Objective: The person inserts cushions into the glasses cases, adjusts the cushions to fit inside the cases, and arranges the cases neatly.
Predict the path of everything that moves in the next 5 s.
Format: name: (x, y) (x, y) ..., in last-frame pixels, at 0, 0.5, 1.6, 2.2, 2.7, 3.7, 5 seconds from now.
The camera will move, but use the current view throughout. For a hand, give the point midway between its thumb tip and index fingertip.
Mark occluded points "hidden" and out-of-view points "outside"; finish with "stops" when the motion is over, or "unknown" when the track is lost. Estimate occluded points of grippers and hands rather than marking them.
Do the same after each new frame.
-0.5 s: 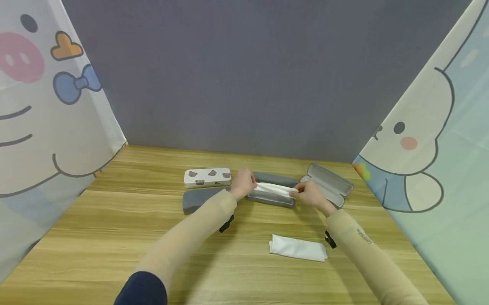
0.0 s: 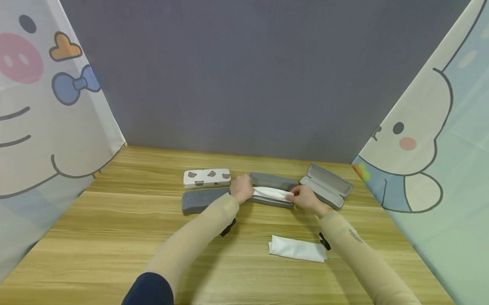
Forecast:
left hand: (249, 194) (248, 192) (254, 191) (254, 189) (253, 185) (254, 170) (258, 173)
right hand: (288, 201) (288, 202) (289, 199) (290, 198) (292, 196) (295, 186) (290, 186)

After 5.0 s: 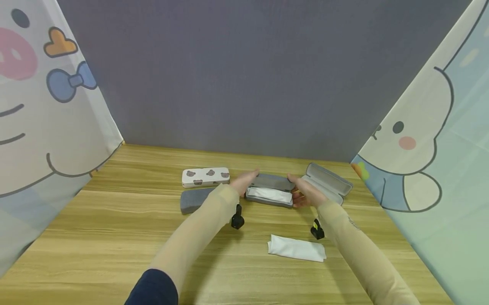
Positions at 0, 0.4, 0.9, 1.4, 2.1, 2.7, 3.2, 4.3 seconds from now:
left hand: (258, 173) (257, 175) (256, 176) (255, 177) (254, 179) stops

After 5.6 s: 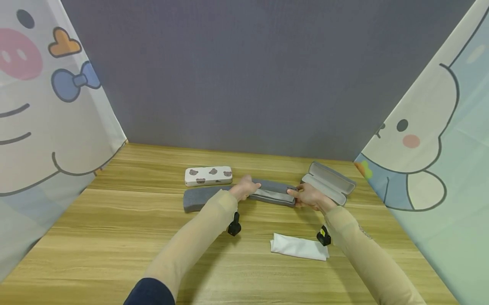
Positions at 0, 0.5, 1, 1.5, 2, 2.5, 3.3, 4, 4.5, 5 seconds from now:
dark gray glasses case: (274, 192) (273, 193) (274, 193) (274, 193) (271, 188) (268, 183) (266, 180) stops
left hand: (255, 182) (256, 188) (257, 194) (255, 190) (254, 189) (250, 182) (249, 181) (276, 161) (307, 161) (314, 164)
right hand: (294, 191) (292, 195) (292, 197) (292, 197) (288, 190) (284, 183) (283, 179) (318, 174) (348, 183) (355, 191)

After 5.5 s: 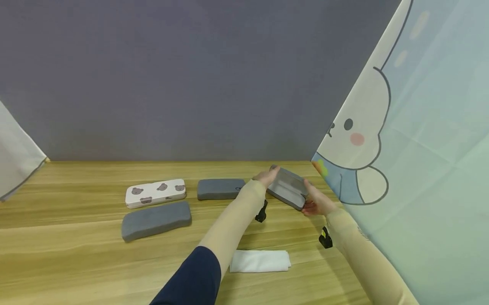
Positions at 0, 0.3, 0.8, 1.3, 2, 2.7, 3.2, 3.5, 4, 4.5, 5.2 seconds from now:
light gray glasses case: (289, 187) (289, 187) (288, 192) (284, 200) (262, 208) (240, 211) (235, 211) stops
right hand: (308, 195) (307, 195) (307, 198) (306, 204) (285, 208) (263, 208) (258, 208) (258, 207) (271, 203) (280, 210) (284, 239)

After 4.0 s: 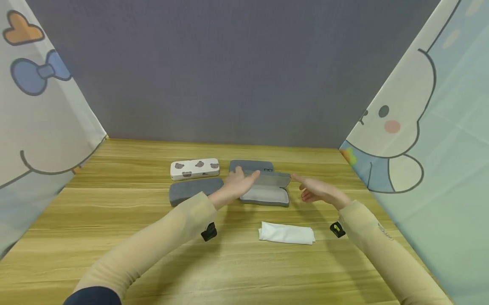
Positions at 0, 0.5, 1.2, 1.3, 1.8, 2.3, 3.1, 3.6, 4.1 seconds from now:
white folded cloth cushion: (287, 233) (287, 233) (287, 233) (287, 233) (287, 233) (286, 233) (286, 232) (284, 230) (282, 219)
left hand: (249, 170) (269, 185) (272, 211) (272, 214) (268, 226) (265, 233) (265, 237) (261, 233) (261, 222)
right hand: (298, 185) (307, 192) (309, 217) (309, 220) (308, 232) (309, 236) (310, 237) (310, 236) (309, 226)

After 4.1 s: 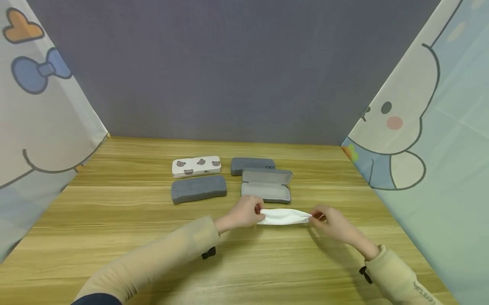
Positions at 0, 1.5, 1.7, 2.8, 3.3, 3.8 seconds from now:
white folded cloth cushion: (284, 217) (275, 178) (272, 176) (269, 186) (268, 189) (268, 192)
left hand: (263, 220) (254, 178) (252, 175) (249, 183) (248, 188) (245, 191)
right hand: (311, 223) (303, 185) (300, 181) (292, 189) (290, 193) (289, 197)

